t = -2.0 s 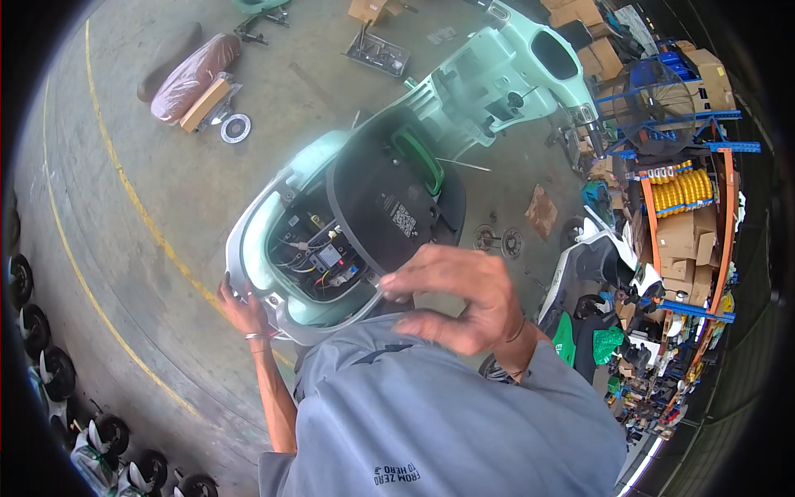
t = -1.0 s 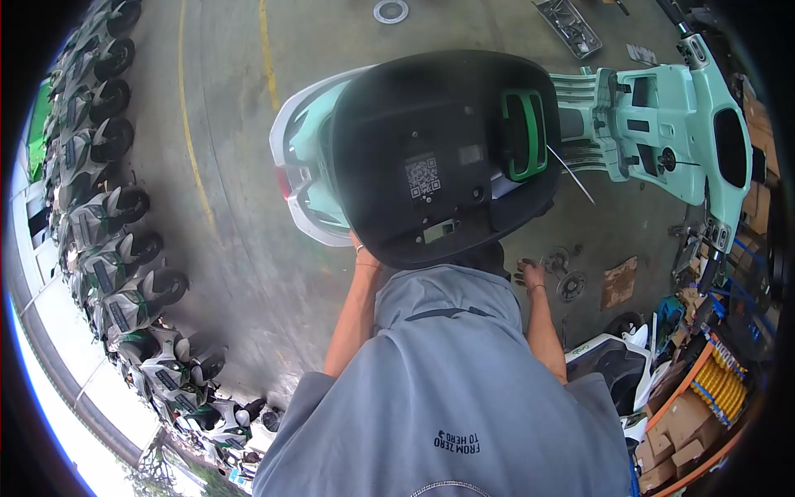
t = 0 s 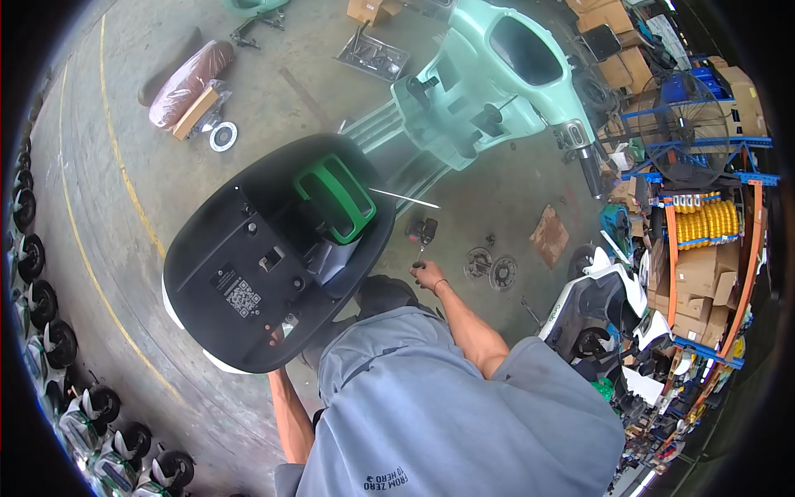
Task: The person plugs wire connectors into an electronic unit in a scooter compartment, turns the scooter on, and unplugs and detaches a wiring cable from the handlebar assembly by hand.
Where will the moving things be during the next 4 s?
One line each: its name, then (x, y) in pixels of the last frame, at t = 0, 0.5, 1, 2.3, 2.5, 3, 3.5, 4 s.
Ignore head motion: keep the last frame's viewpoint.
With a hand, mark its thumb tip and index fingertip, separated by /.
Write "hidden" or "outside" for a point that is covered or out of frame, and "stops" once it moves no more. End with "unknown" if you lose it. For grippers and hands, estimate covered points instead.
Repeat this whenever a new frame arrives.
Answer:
left hand: (272, 323)/(258, 319) (268, 329)/(251, 326) (227, 347)/(205, 359) (207, 340)/(205, 350) (205, 342)/(204, 350) (213, 346)/(207, 351) (224, 343)/(216, 346) (221, 347)/(212, 349)
right hand: (409, 270)/(412, 268) (439, 241)/(444, 235) (594, 158)/(619, 139) (576, 150)/(595, 125) (574, 149)/(594, 127) (547, 161)/(571, 156) (487, 127)/(491, 126) (475, 120)/(484, 124)

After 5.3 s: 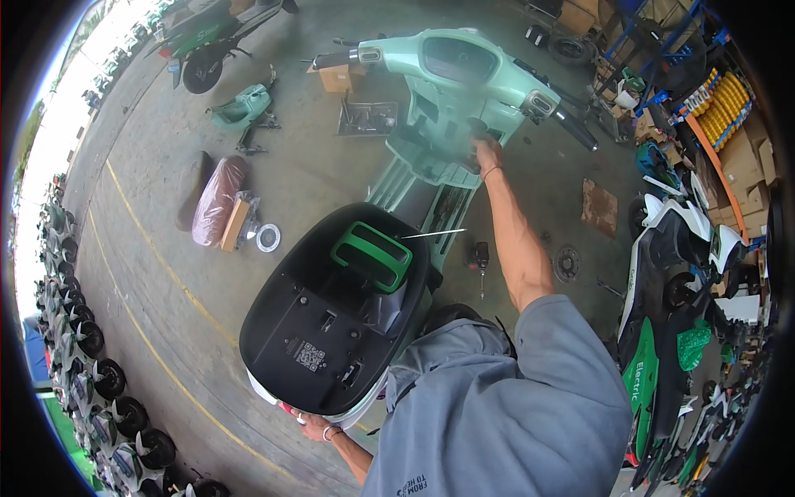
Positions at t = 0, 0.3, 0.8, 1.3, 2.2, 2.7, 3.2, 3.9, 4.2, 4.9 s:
right hand: (471, 137)/(472, 132) (481, 117)/(490, 115) (472, 111)/(474, 109) (467, 133)/(468, 128) (498, 145)/(489, 134) (501, 147)/(494, 139) (501, 147)/(495, 137) (494, 144)/(488, 137) (492, 146)/(486, 139) (497, 156)/(493, 153)

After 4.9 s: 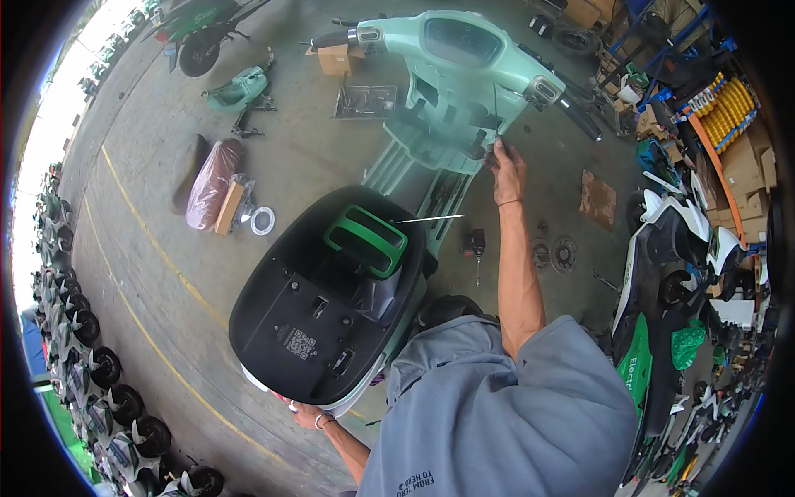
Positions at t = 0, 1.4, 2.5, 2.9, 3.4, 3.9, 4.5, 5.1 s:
black wiring cable with connector end: (497, 143) (489, 137) (486, 138) (482, 139) (485, 143) stops

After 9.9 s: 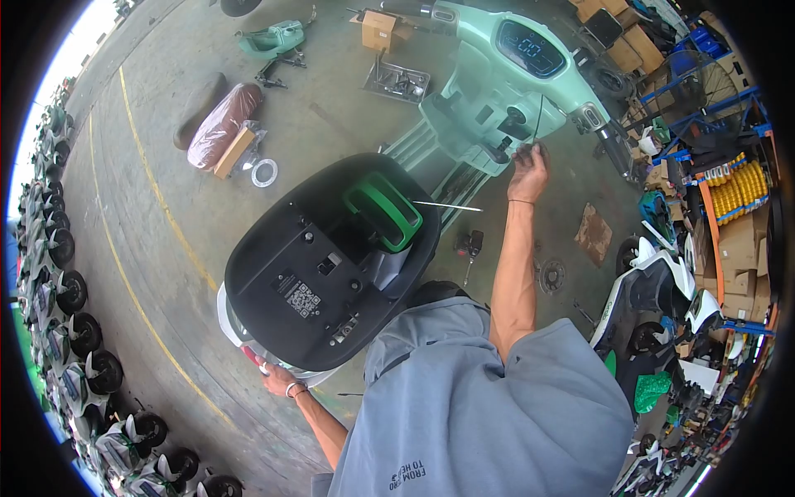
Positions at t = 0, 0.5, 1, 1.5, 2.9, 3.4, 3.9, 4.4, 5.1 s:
black wiring cable with connector end: (532, 145) (528, 143) (528, 142) (528, 142) (529, 138) (531, 138) (564, 155) (559, 164) (582, 158)
left hand: (258, 357)/(265, 370) (258, 357)/(266, 368) (258, 357)/(267, 368) (258, 356)/(266, 368) (258, 357)/(267, 368) (258, 358)/(266, 368) (258, 357)/(266, 369) (297, 377)/(302, 379) (509, 258)/(494, 251)

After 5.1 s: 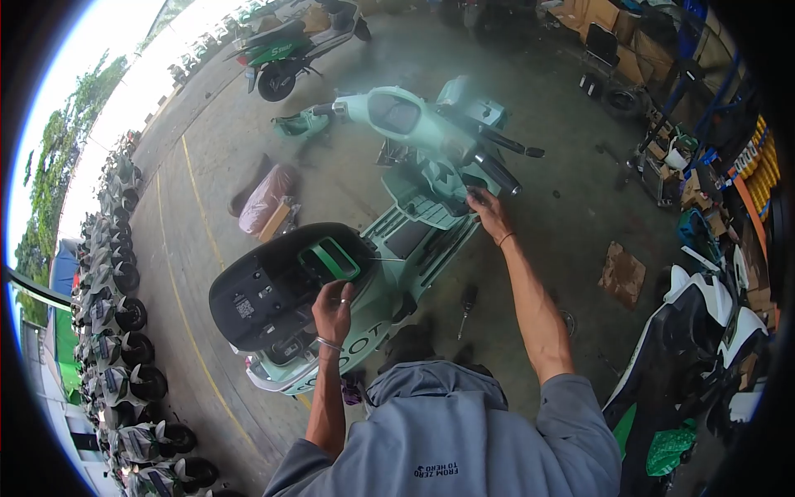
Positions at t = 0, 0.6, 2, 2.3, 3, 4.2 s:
black wiring cable with connector end: (473, 191) (454, 185) (428, 190) stops
left hand: (349, 288)/(344, 284) (325, 129)/(327, 92) (343, 113)/(342, 96) (343, 112)/(343, 96) (345, 115)/(343, 89) unknown
right hand: (470, 197)/(467, 191) (450, 187)/(451, 187) (425, 191)/(431, 192) (423, 190)/(429, 191) (422, 189)/(427, 190) (425, 184)/(427, 189)

